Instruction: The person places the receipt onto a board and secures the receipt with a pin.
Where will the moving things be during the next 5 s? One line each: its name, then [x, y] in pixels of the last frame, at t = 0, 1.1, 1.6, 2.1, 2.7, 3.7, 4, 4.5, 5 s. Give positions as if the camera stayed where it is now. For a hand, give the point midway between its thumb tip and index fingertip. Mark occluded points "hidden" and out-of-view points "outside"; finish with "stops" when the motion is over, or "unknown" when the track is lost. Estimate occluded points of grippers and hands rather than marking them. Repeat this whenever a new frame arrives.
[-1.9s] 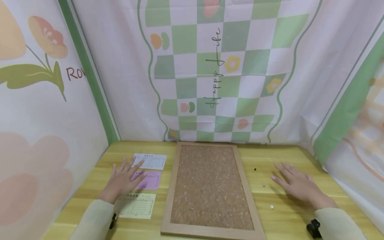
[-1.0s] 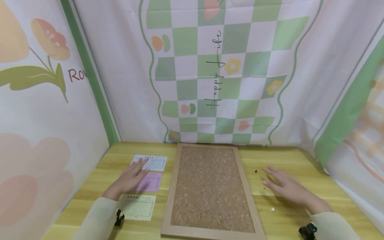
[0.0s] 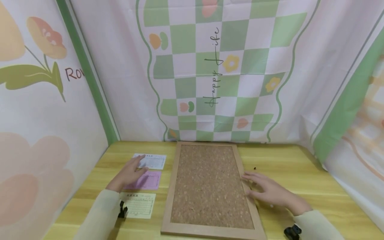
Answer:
left hand: [154, 161] [147, 156] [145, 157] [142, 158] [142, 162] [145, 162] [145, 162] [143, 159] [141, 160]

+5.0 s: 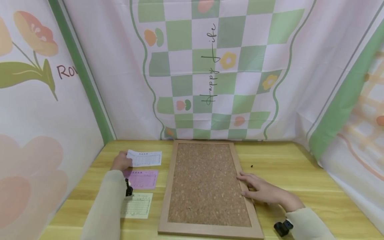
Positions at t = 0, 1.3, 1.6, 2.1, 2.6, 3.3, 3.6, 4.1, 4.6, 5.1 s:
white paper receipt: [144, 159] [146, 153] [146, 150] [152, 148] [158, 150] [171, 151] [177, 151] [186, 151] [195, 151] [197, 151]
left hand: [137, 159] [135, 153] [136, 151] [142, 149] [149, 151] [161, 151] [168, 151] [177, 150] [185, 150] [188, 150]
right hand: [247, 183] [247, 182] [247, 182] [247, 182] [247, 183] [246, 182] [244, 177] [234, 165] [224, 157] [226, 156]

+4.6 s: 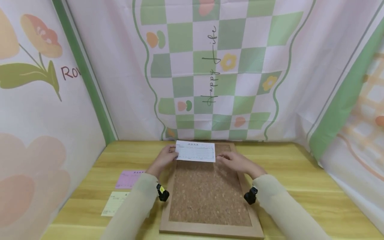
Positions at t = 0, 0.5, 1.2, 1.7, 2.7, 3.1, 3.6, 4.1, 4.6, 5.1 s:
white paper receipt: [196, 151] [198, 151] [202, 151] [204, 153] [207, 158] stops
left hand: [186, 150] [189, 150] [192, 149] [194, 151] [197, 155] stops
right hand: [225, 157] [226, 156] [231, 156] [231, 158] [233, 161] stops

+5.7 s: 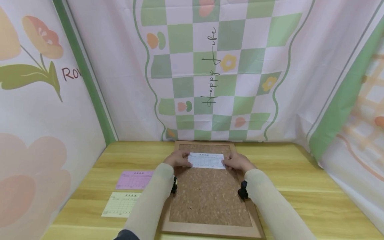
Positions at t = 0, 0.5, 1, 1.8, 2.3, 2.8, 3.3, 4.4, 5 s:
black push pin: hidden hidden hidden [252, 167] [252, 167] [252, 168] [252, 167] [238, 156] [220, 154]
right hand: [234, 164] [234, 163] [238, 161] [260, 164] [261, 167] [262, 169] [262, 168] [247, 156] [229, 153]

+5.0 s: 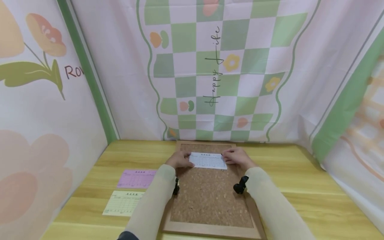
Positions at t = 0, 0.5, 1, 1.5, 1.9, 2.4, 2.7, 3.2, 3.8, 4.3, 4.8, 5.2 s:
black push pin: [221, 154] [211, 153] [206, 153] stops
right hand: [231, 154] [220, 152] [215, 152] stops

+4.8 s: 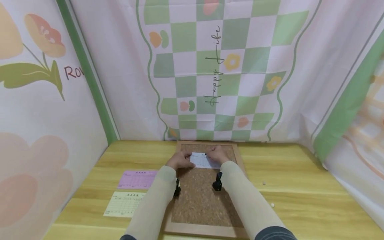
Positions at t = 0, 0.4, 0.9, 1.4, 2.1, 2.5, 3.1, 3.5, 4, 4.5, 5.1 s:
right hand: [216, 154] [216, 153] [220, 155] [225, 156] [238, 163] [243, 168] [248, 171] stops

